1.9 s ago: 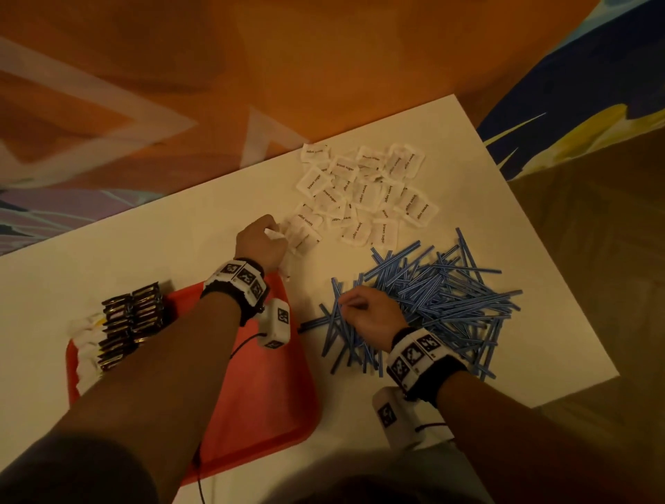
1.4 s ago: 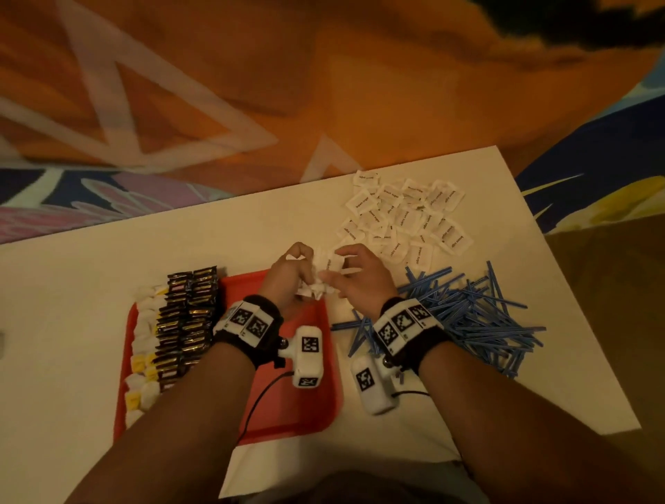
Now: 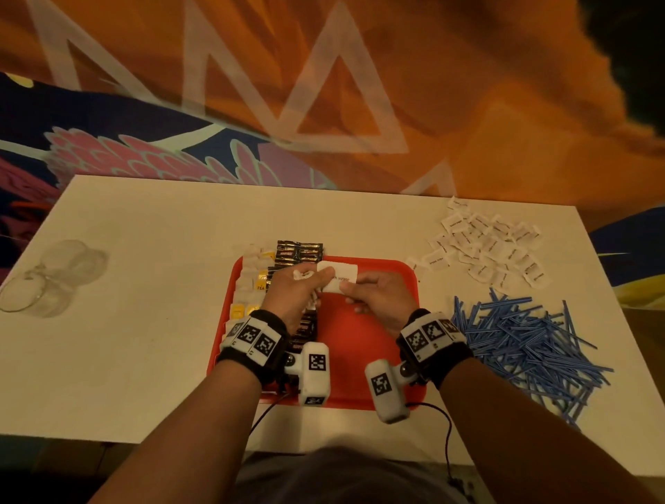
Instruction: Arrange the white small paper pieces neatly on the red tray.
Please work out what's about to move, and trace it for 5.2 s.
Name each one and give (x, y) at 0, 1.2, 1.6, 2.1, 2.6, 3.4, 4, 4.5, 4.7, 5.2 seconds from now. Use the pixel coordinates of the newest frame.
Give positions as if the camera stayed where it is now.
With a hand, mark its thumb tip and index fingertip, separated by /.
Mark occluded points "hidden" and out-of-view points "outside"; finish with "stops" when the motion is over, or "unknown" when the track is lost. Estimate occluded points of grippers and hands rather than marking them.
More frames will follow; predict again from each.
bunch of white paper packets: (309, 286) (239, 315) (254, 319) (308, 307) (321, 302) (323, 286) (322, 283) (301, 274) (284, 280) (258, 294)
white paper packet: (337, 275) (335, 261) stops
white paper packet: hidden hidden hidden hidden (343, 285) (355, 269) (355, 277) (345, 275) (362, 265) (356, 262)
left hand: (330, 269)/(330, 274) (250, 297)/(256, 297) (258, 309)/(266, 297) (321, 286)/(327, 287) (335, 274)/(339, 275) (345, 265)/(343, 266) (352, 275)/(350, 277) (318, 259)/(321, 265) (303, 267)/(305, 270) (276, 281)/(282, 283)
right hand: (341, 283)/(341, 282) (341, 263)/(346, 264) (351, 269)/(350, 265) (326, 282)/(326, 272) (349, 283)/(352, 273) (354, 288)/(359, 276) (361, 261)/(358, 265) (352, 280)/(358, 276) (365, 272)/(368, 269) (357, 266)/(362, 264)

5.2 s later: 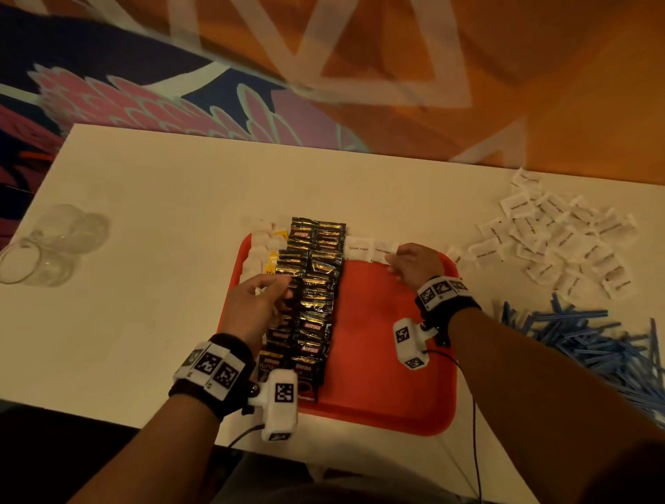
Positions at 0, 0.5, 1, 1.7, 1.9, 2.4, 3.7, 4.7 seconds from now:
bunch of white paper packets: (261, 291) (267, 292) (312, 304) (342, 301) (348, 300) (376, 313) (317, 290) (244, 279)
white paper packet: hidden hidden hidden (378, 293) (389, 299) (419, 306) (360, 293) (357, 256)
left hand: (283, 276)/(290, 278) (289, 278)/(295, 278) (320, 304)/(328, 272) (368, 288)/(372, 288) (381, 288)/(382, 285) (406, 298)/(405, 290) (345, 277)/(348, 280) (268, 265)/(273, 262)
right hand: (385, 255)/(392, 252) (393, 256)/(398, 254) (380, 263)/(382, 264) (377, 307)/(386, 294) (390, 308)/(398, 298) (426, 314)/(431, 304) (363, 302)/(374, 293) (363, 262)/(369, 259)

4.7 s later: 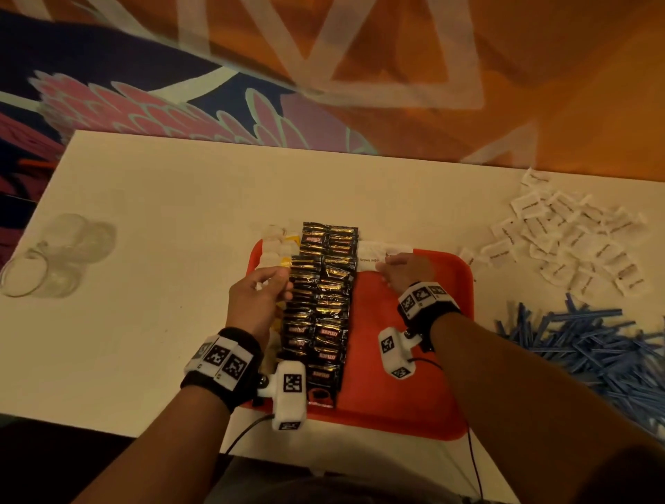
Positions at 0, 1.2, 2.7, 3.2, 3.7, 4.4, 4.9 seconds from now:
bunch of white paper packets: (260, 287) (371, 315) (389, 316) (384, 293) (377, 292) hidden hidden
white paper packet: hidden hidden (431, 304) (426, 295) (416, 286) (401, 269) (395, 263)
left hand: (283, 272)/(288, 268) (378, 276)/(395, 270) (418, 290)/(423, 293) (407, 292)/(413, 282) (406, 273)/(406, 281) (321, 270)/(327, 282) (304, 270)/(312, 283)
right hand: (376, 266)/(382, 263) (373, 304)/(381, 298) (441, 300)/(449, 295) (434, 306)/(441, 298) (424, 297)/(424, 294) (408, 276)/(414, 271) (403, 266)/(413, 268)

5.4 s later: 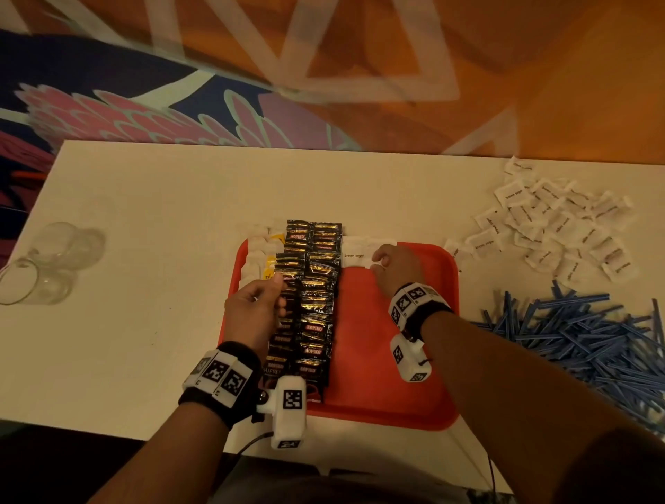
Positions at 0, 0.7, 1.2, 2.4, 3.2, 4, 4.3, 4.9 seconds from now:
white paper packet: hidden (353, 287) (381, 285) (363, 289) (355, 263) stops
white paper packet: hidden hidden hidden hidden hidden hidden (292, 316) (371, 287)
left hand: (276, 274)/(286, 289) (347, 265)/(353, 262) (377, 288)/(376, 277) (343, 267)/(350, 283) (259, 269)/(270, 287) (253, 280)/(265, 295) (282, 270)/(302, 274) (354, 257)/(384, 268)
right hand: (375, 266)/(372, 262) (352, 284)/(358, 290) (394, 273)/(390, 277) (371, 293)/(374, 290) (361, 261)/(369, 259) (352, 266)/(349, 256) (357, 265)/(353, 264) (376, 285)/(375, 276)

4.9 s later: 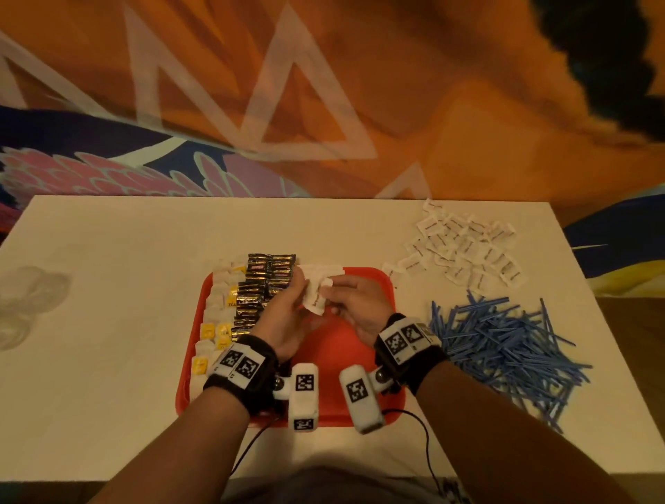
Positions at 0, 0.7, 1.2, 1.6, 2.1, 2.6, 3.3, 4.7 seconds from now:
white paper packet: (317, 295) (321, 296) (312, 296) (326, 287) (325, 287) (330, 283) stops
bunch of white paper packets: (426, 255) (426, 255) (426, 255) (426, 255) (426, 255) (426, 255) (423, 254) (322, 319)
left hand: (300, 268)/(327, 280) (313, 293)/(314, 282) (279, 287)/(281, 284) (241, 300)/(246, 297) (237, 305)/(241, 301) (262, 311)/(266, 306) (310, 322)/(312, 317) (330, 294)/(346, 296)
right hand: (320, 292)/(319, 285) (332, 284)/(330, 285) (321, 299)/(326, 295) (331, 288)/(338, 285) (329, 288)/(331, 284) (348, 283)/(349, 274) (398, 273)/(406, 253) (326, 320)/(317, 301)

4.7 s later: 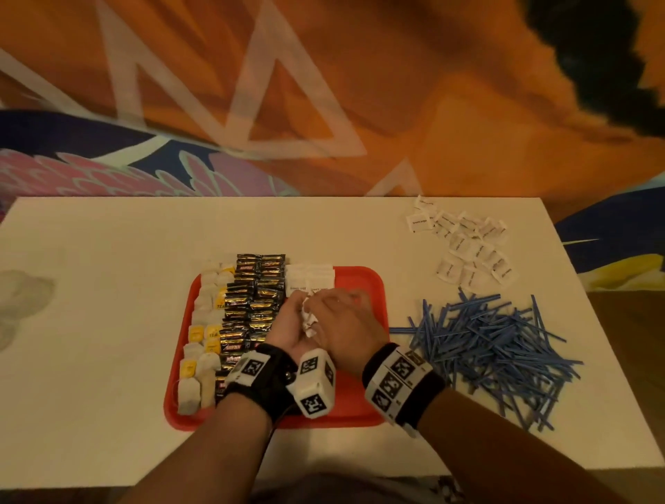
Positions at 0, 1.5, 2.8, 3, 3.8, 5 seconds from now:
bunch of white paper packets: (310, 320) (280, 295) (204, 332) (190, 340) (258, 329) (274, 298)
white paper packet: hidden (312, 293) (300, 297) (296, 293) (283, 287) hidden
left hand: (316, 295)/(332, 297) (309, 290)/(307, 283) (225, 311)/(233, 321) (210, 321)/(218, 329) (247, 291)/(260, 313) (300, 288)/(303, 290)
right hand: (312, 322)/(303, 303) (316, 274)/(315, 281) (306, 297)/(313, 292) (306, 291)/(312, 288) (273, 315)/(270, 301) (306, 283)/(311, 288)

